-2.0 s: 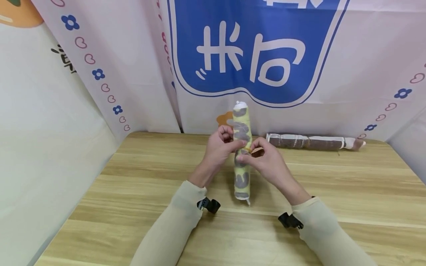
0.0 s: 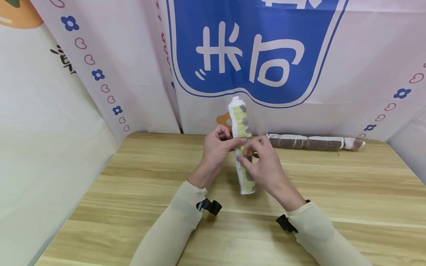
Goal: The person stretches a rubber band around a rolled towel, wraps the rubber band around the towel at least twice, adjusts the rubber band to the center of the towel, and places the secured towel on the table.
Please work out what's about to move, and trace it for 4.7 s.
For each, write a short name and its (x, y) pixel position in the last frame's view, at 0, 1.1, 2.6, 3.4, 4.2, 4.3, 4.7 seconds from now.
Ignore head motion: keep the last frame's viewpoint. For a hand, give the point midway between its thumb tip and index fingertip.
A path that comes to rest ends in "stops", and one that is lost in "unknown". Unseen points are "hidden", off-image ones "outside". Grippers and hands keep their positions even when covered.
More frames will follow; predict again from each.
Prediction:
rolled yellow towel with gray pattern: (242, 147) (242, 150) (243, 150) (238, 138) (239, 128) (241, 129) (243, 134)
yellow-orange rubber band: (243, 146) (242, 150) (243, 147) (240, 142) (245, 134) (246, 134) (248, 138)
left hand: (230, 138) (231, 140) (232, 140) (225, 131) (222, 130) (221, 130) (214, 131)
right hand: (236, 157) (236, 155) (238, 153) (237, 146) (248, 146) (250, 145) (254, 147)

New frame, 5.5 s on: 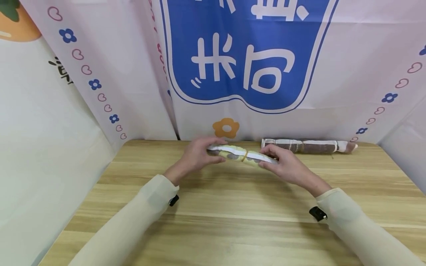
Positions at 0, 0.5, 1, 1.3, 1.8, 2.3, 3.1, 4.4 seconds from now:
rolled yellow towel with gray pattern: (243, 155) (243, 157) (246, 158) (252, 160) (265, 161) (278, 159) (296, 158) (303, 159)
yellow-orange rubber band: (245, 156) (244, 157) (247, 158) (254, 160) (267, 160) (279, 159) (297, 158) (304, 159)
left hand: (220, 153) (218, 155) (220, 158) (224, 161) (236, 162) (248, 160) (265, 158) (269, 158)
right hand: (252, 160) (252, 162) (259, 160) (266, 160) (279, 160) (291, 159) (308, 158) (316, 159)

